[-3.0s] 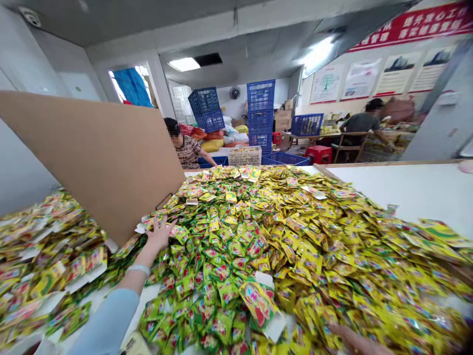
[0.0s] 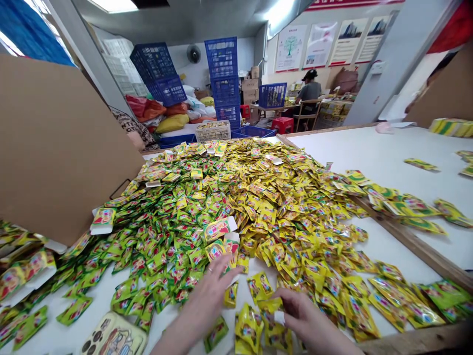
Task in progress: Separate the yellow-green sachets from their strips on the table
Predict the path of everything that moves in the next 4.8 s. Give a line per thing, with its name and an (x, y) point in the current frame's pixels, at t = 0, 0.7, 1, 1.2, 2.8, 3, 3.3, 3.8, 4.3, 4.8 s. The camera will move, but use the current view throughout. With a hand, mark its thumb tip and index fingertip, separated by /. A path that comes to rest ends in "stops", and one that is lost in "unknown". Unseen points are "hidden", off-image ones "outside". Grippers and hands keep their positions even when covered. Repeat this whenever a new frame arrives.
small yellow-green carton: (217, 252) (222, 276) (223, 282) (235, 294) (281, 320) (346, 280) (461, 207) stops
yellow sachet: (271, 305) (278, 291) (276, 288) (260, 278) hidden hidden hidden hidden hidden hidden
yellow and green sachet bunch: hidden hidden hidden hidden hidden hidden (226, 289) (238, 288) (251, 279) (251, 284)
left hand: (224, 288)/(245, 270) (220, 294)/(219, 258) (227, 288)/(230, 273) (253, 322)/(252, 288) (277, 345)/(265, 279) (207, 265)/(208, 248) (195, 268)/(198, 255) (226, 280)/(236, 273) (250, 286)/(246, 279) (239, 279)/(235, 270)
right hand: (273, 316)/(268, 312) (283, 290)/(279, 284) (276, 288)/(274, 282) (264, 281)/(261, 274) (311, 306)/(305, 310) (386, 244)/(383, 229) (240, 294)/(237, 282) (257, 295)/(241, 285) (273, 294)/(255, 274) (268, 282)/(270, 275)

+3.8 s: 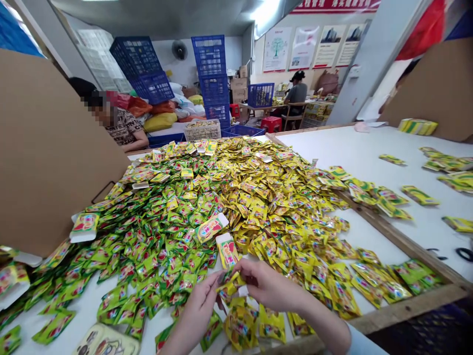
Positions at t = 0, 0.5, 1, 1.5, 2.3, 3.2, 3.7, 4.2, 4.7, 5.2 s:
small yellow-green carton: (211, 228) (211, 228) (211, 228) (211, 228) (229, 262) (255, 315) (319, 250) (424, 194) stops
yellow and green sachet bunch: (231, 284) (244, 274) (245, 279) (248, 274) (264, 240) hidden hidden hidden hidden hidden
yellow and green sachet bunch: hidden hidden hidden hidden hidden hidden hidden (253, 281) (258, 283) (243, 284)
left hand: (220, 278)/(229, 270) (244, 281)/(240, 275) (232, 275)/(228, 267) (247, 279)/(240, 289) (239, 264)/(237, 253) (259, 345)/(260, 283) (267, 305)/(258, 260) (243, 318)/(235, 303) (213, 282)/(212, 269) (208, 276)/(211, 268)
right hand: (250, 289)/(234, 281) (266, 286)/(248, 269) (260, 275)/(263, 268) (252, 284)/(252, 273) (267, 238)/(267, 233) (277, 310)/(258, 312) (343, 259)/(336, 251) (262, 280)/(257, 273) (261, 283)/(270, 278) (247, 285)/(254, 279)

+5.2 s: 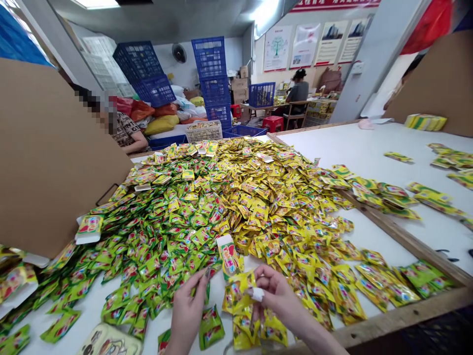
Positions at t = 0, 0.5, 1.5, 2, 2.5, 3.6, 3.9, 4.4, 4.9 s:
small yellow-green carton: (228, 255) (228, 255) (243, 300) (255, 310) hidden hidden hidden hidden hidden
yellow and green sachet bunch: (242, 286) (251, 285) (250, 278) hidden hidden hidden hidden hidden hidden
left hand: (208, 278)/(212, 270) (237, 279)/(242, 277) (268, 321)/(263, 290) (269, 341)/(269, 292) (237, 265)/(233, 234) (209, 180)/(209, 176) (211, 196)/(211, 189) (160, 211)/(164, 199) (139, 241)/(136, 239)
right hand: (247, 287)/(254, 281) (250, 296)/(245, 280) (264, 283)/(252, 279) (282, 305)/(268, 316) unknown

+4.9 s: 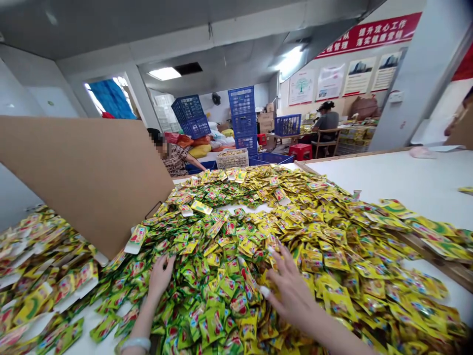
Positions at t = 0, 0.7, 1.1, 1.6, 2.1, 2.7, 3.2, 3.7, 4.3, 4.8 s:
small yellow-green carton: hidden (308, 269) (308, 269) (308, 269) (308, 269) (308, 269) (308, 269) (314, 290) outside outside
yellow and green sachet bunch: hidden hidden hidden hidden (301, 327) outside (367, 354) (403, 311) (342, 349) hidden
left hand: (174, 256)/(172, 254) (191, 260)/(183, 254) outside (238, 352)/(235, 320) outside outside (319, 292)/(299, 269) (323, 308)/(322, 291) outside outside
right hand: (270, 284)/(273, 281) (295, 300)/(288, 276) (269, 308)/(267, 306) (270, 309)/(260, 305) (324, 333)/(314, 323) outside outside/(356, 348) (407, 318)/(395, 303) outside/(336, 351) outside

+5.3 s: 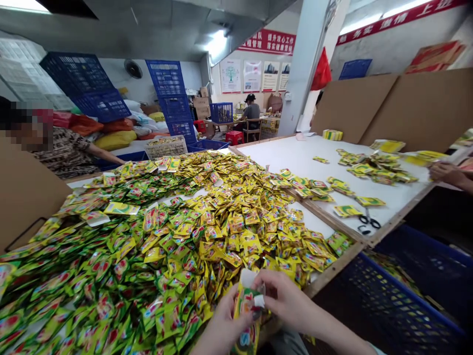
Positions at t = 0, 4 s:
left hand: (262, 309)/(258, 287) outside
right hand: (261, 302)/(253, 299) (239, 212)/(227, 210)

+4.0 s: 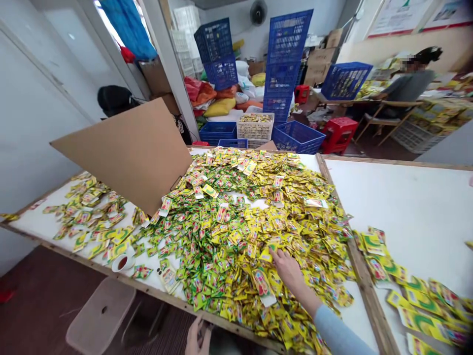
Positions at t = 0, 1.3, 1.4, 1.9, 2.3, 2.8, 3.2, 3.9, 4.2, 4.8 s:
small yellow-green carton: (263, 286) (263, 286) (263, 286) (263, 286) (263, 286) (265, 292) (268, 288) (255, 328) (274, 347) hidden
green sachet bunch: hidden (232, 278) (232, 281) (233, 287) (236, 292) (274, 352) (307, 318) (270, 323) hidden hidden
left hand: (207, 324)/(205, 313) (221, 256)/(218, 251) (223, 255)/(221, 250) (219, 267)/(217, 273) (232, 295)/(231, 304) (269, 296)/(276, 289) (270, 303)/(276, 289) outside/(266, 343) outside/(285, 349) (235, 303)/(233, 303)
right hand: (276, 264)/(269, 252) (238, 282)/(241, 283) (239, 285)/(242, 285) (241, 290)/(239, 291) (242, 299)/(244, 293) (273, 352)/outside (309, 324)/(306, 319) (281, 343)/(266, 329) (281, 354)/outside (280, 312)/(285, 309)

